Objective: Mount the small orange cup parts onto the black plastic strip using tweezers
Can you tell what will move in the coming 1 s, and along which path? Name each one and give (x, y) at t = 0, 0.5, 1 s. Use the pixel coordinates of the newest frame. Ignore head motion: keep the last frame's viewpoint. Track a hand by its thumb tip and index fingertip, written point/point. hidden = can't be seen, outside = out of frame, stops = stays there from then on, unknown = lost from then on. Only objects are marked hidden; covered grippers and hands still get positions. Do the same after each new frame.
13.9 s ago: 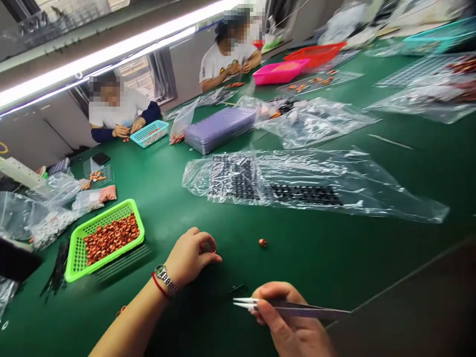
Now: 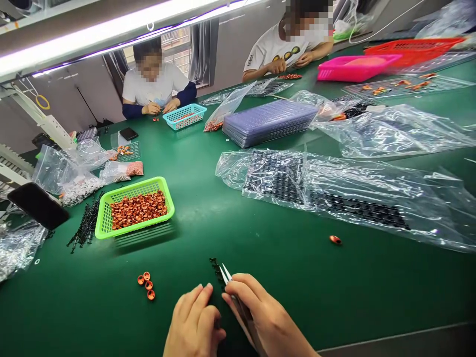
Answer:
metal tweezers with white tips: (243, 310) (300, 294) (286, 295)
black plastic strip: (217, 273) (225, 289) (234, 288)
left hand: (208, 322)/(218, 319) (223, 342)/(222, 336) (233, 340)/(226, 327)
right hand: (231, 296)/(222, 299) (262, 283)/(255, 279) (251, 280)/(254, 292)

